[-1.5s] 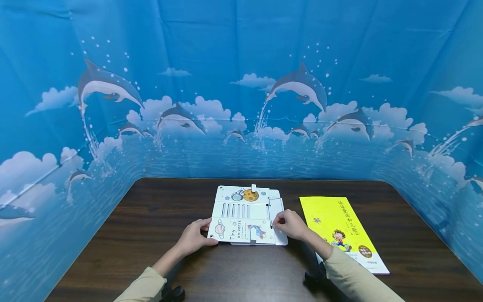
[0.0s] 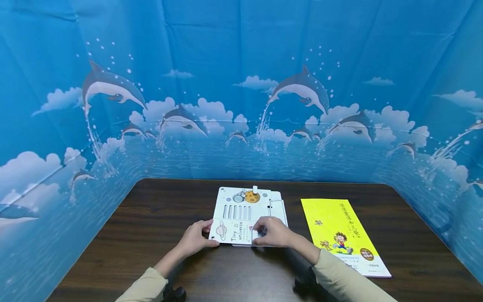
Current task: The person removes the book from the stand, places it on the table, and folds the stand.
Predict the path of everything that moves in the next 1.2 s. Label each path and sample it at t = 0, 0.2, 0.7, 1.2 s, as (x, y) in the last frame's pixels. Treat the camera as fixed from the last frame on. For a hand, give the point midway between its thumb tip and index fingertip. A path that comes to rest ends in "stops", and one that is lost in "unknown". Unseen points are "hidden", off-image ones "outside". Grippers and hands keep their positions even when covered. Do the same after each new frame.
right hand: (246, 236) (244, 225) (248, 204) (251, 190)

